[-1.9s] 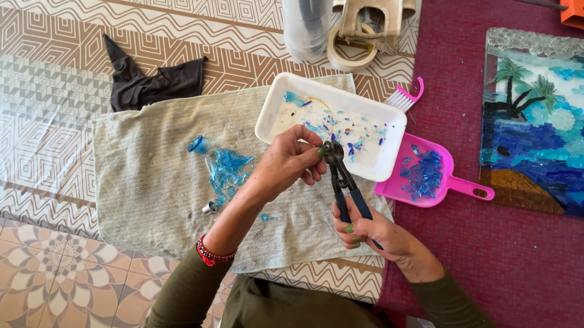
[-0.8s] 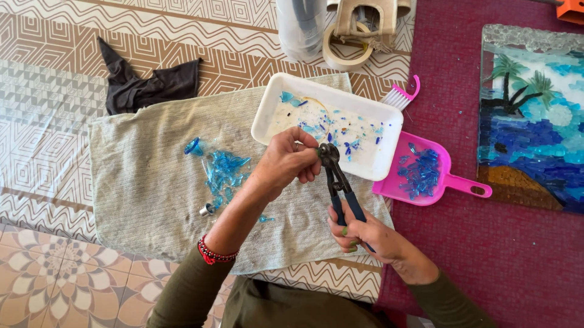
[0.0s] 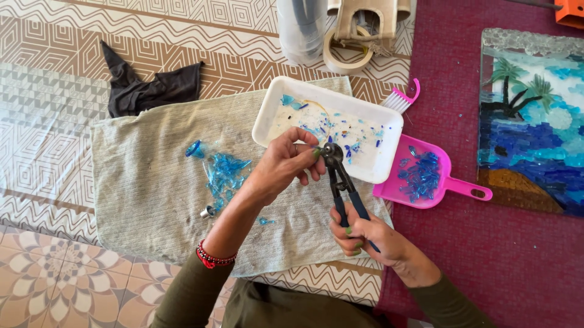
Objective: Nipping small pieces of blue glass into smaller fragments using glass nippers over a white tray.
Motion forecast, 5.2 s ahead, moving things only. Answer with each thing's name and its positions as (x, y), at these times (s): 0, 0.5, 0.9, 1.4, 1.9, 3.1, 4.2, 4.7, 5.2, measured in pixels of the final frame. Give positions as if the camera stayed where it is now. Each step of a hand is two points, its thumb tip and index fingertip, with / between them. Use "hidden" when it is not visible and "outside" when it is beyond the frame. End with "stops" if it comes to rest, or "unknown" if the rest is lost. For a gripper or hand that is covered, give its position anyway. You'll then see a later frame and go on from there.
black wheeled glass nippers with blue handles: (340, 179) (346, 174) (346, 175) (344, 178) (341, 183) (337, 190) (384, 158) (369, 164) (346, 177)
small light blue glass shard: hidden hidden hidden hidden hidden hidden hidden (313, 132) (329, 144)
left hand: (317, 154)/(317, 145) (313, 150)/(320, 135) (318, 147)/(316, 147) (313, 143)/(312, 146) (314, 146)/(312, 149) (369, 143)/(368, 145) (304, 128)/(310, 124) (312, 135)/(313, 130) (324, 145)/(324, 143)
right hand: (346, 234)/(336, 220) (350, 229)/(339, 215) (351, 230)/(338, 215) (351, 234)/(337, 218) (352, 243)/(333, 223) (341, 233)/(332, 222) (364, 211)/(359, 191) (357, 218)/(350, 198) (348, 233)/(334, 215)

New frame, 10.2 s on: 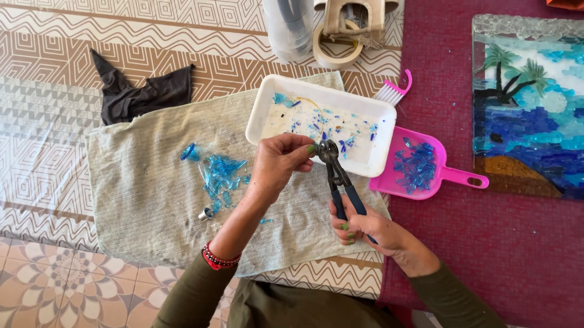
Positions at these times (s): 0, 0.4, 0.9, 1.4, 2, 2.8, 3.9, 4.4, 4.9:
right hand: (347, 230)/(333, 212) (344, 226)/(333, 209) (343, 223)/(334, 209) (341, 222)/(335, 211) (340, 222)/(335, 211) (345, 221)/(336, 211) (351, 219)/(341, 209) (349, 219)/(339, 208) (346, 225)/(334, 210)

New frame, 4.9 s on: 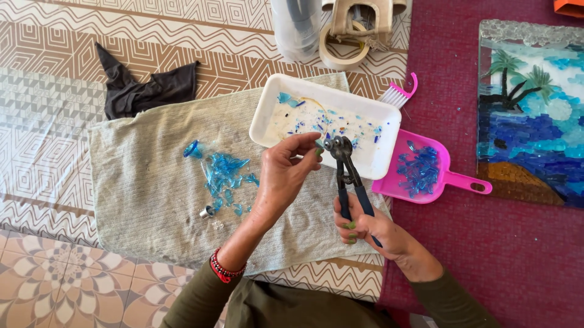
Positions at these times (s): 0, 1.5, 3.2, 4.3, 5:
black wheeled glass nippers with blue handles: (347, 173) (341, 178) (343, 181) (342, 178) (415, 166)
small light blue glass shard: (320, 143) (324, 147) hidden hidden (356, 149)
left hand: (319, 151)/(319, 136) (323, 155)/(325, 143) (320, 122)/(345, 142) (315, 123)/(344, 130) (335, 105)/(392, 103)
right hand: (348, 226)/(337, 210) (347, 232)/(336, 219) (333, 218)/(335, 223) (337, 210)/(336, 218) (378, 196)/(371, 199)

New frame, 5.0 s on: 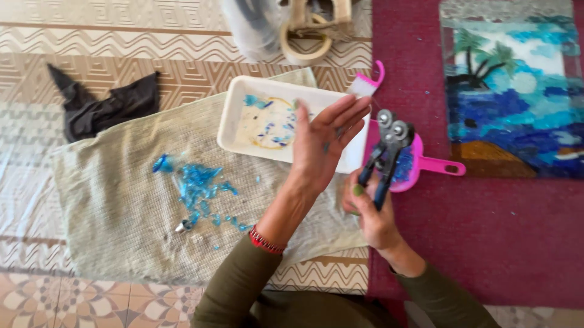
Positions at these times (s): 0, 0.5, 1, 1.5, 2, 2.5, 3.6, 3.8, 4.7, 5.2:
black wheeled glass nippers with blue handles: (385, 157) (371, 172) (388, 161) (369, 158) (364, 157) (345, 158) (317, 180) stops
blue glass shard: hidden hidden hidden hidden (260, 166) (279, 154) (289, 153) (285, 151) (296, 157) hidden
left hand: (300, 103)/(356, 96) (407, 108)/(422, 82) (245, 175)/(259, 161) (226, 197)/(228, 193) (255, 169)/(261, 165) (277, 160)/(276, 144) (288, 160)/(282, 147) (287, 158)/(282, 148) (300, 162)/(294, 155) (277, 132)/(311, 130)
right hand: (351, 191)/(347, 194) (341, 203)/(337, 202) (351, 201)/(353, 199) (336, 198)/(338, 194) (337, 200)/(338, 191) (330, 204)/(329, 196) (315, 229)/(306, 219) (315, 231)/(305, 222) (323, 238)/(309, 221) (326, 236)/(309, 224)

